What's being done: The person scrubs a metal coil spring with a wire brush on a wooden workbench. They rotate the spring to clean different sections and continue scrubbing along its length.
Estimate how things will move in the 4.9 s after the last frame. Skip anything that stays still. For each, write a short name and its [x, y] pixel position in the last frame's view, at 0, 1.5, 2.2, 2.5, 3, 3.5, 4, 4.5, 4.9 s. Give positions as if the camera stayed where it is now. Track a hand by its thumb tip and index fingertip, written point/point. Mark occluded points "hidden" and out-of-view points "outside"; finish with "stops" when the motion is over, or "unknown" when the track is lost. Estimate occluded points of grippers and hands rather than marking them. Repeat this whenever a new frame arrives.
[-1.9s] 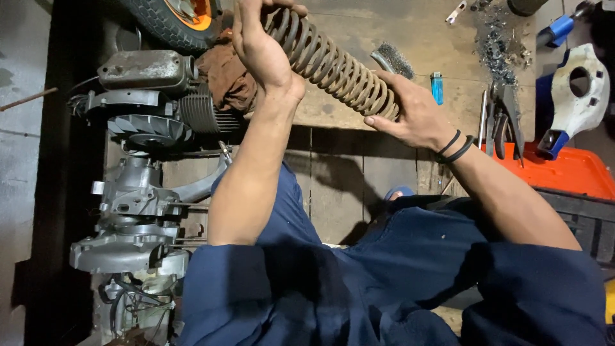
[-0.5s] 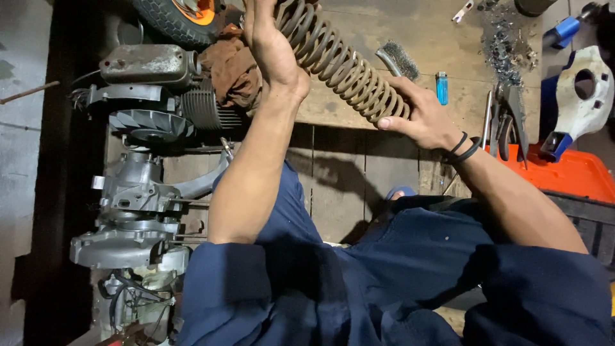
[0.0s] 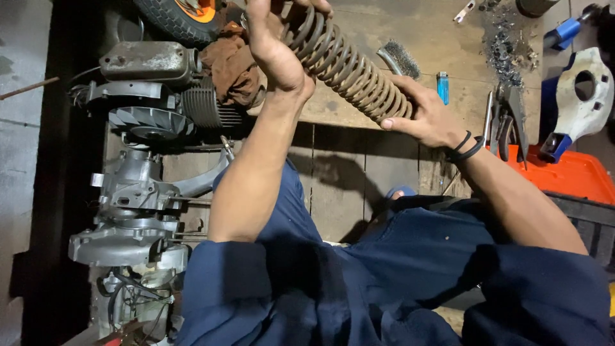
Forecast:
rusty metal coil spring: [346, 67] [351, 67] [352, 67] [349, 62] [345, 55] [352, 57] [355, 66] [356, 56] [357, 56]
left hand: outside/[310, 5] [280, 5]/outside [291, 14]/[319, 6] [283, 4]/[314, 9] [301, 6]/outside [330, 6]/outside [341, 13]/outside outside/[362, 1] outside
right hand: [385, 122]/[384, 75] [396, 115]/[383, 77] [385, 115]/[380, 74] [377, 115]/[391, 57] [368, 95]/[366, 77] [363, 111]/[377, 75] [367, 109]/[380, 72] [451, 78]/[452, 78] [453, 95]/[444, 94]

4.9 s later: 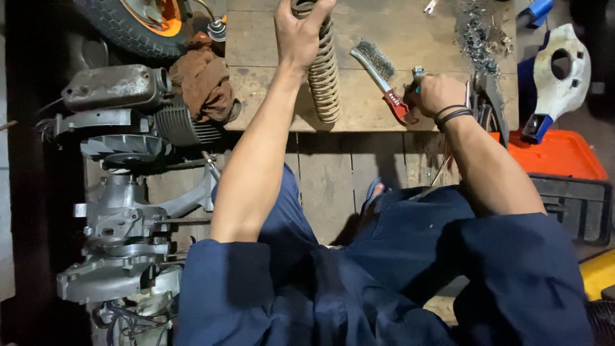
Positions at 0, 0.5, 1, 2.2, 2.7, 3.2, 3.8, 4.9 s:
left hand: outside [335, 3]/outside [329, 3]/outside [332, 1]/outside [334, 5]/outside [341, 23]/[315, 1] [339, 13]/outside [349, 13]/outside
right hand: [427, 87]/[419, 87] [368, 69]/[367, 67] [340, 69]/[342, 67] [345, 63]/[349, 69] [335, 65]/[343, 70] [344, 72]/[354, 68] [345, 65]/[352, 65] [351, 66]/[355, 67]

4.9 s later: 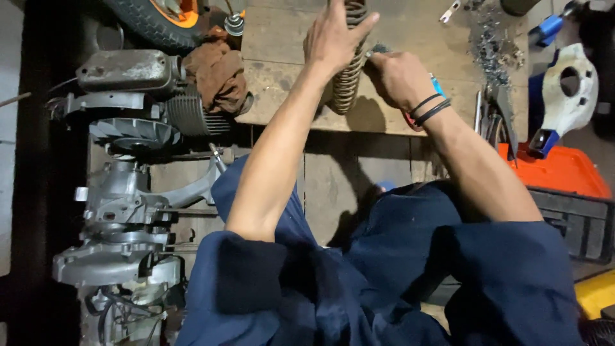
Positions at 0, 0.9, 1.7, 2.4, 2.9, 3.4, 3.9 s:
left hand: [375, 13]/outside [385, 19]/[361, 11] [387, 19]/outside [387, 17]/outside [391, 15]/outside [380, 31]/outside [380, 41]/[362, 0]

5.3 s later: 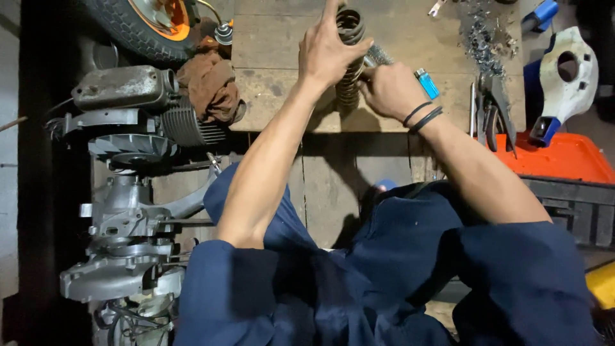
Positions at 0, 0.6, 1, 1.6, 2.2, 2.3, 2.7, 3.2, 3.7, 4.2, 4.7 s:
left hand: [371, 38]/outside [372, 38]/[346, 2] [368, 34]/[340, 6] [363, 31]/outside [358, 50]/[342, 7] [358, 52]/[342, 15] [372, 48]/[358, 14] [366, 41]/[348, 5] [367, 34]/[345, 5] [369, 27]/[341, 3] [376, 26]/[344, 5]
right hand: [362, 74]/[376, 85] [362, 72]/[374, 80] [363, 71]/[375, 74] [356, 78]/[366, 82] [365, 71]/[374, 71] [364, 71]/[374, 74] [367, 76]/[379, 80] [365, 74]/[374, 77] [362, 73]/[376, 84] [365, 70]/[381, 81] [364, 64]/[382, 74]

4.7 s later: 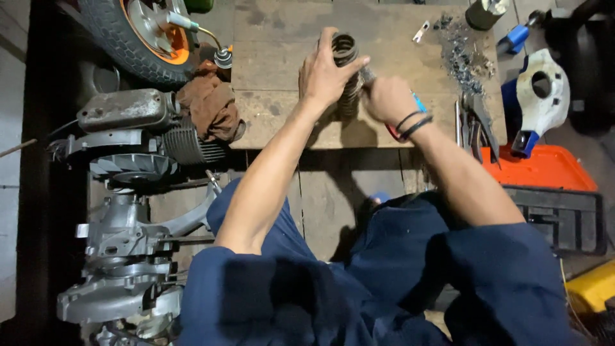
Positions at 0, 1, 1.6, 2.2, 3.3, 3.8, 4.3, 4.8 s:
rusty metal coil spring: [348, 77] [346, 71] [343, 67] [347, 70] [346, 70] [346, 66] stops
left hand: [366, 53]/[337, 35] [361, 59]/[342, 26] [357, 54]/[336, 23] [362, 57]/[341, 25] [363, 62]/[348, 23] [356, 61]/[339, 24] [354, 56]/[327, 16] [354, 57]/[333, 22]
right hand: [356, 86]/[372, 95] [361, 91]/[370, 97] [364, 83]/[369, 96] [357, 84]/[366, 90] [358, 85]/[369, 89] [363, 79]/[373, 80] [359, 73]/[368, 78] [365, 76]/[371, 81]

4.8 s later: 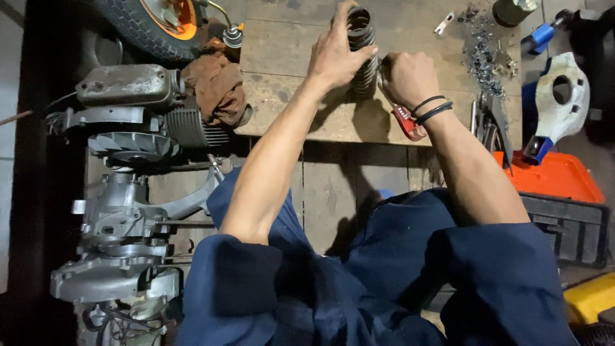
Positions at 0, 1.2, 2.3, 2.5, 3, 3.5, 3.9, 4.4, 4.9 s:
rusty metal coil spring: [362, 53] [357, 55] [351, 57] [351, 57] [355, 54] [357, 57] [360, 54] stops
left hand: [374, 48]/[356, 7] [369, 46]/[349, 4] [364, 39]/[335, 6] [361, 45]/[345, 5] [368, 44]/[352, 6] [371, 42]/[353, 2] [372, 40]/[354, 7] [372, 37]/[347, 0] [370, 37]/[339, 1]
right hand: [383, 69]/[388, 74] [380, 72]/[383, 65] [374, 71]/[378, 72] [376, 62]/[375, 64] [381, 72]/[383, 76] [375, 74]/[379, 79] [376, 73]/[378, 75] [371, 74]/[377, 76] [369, 74]/[381, 80]

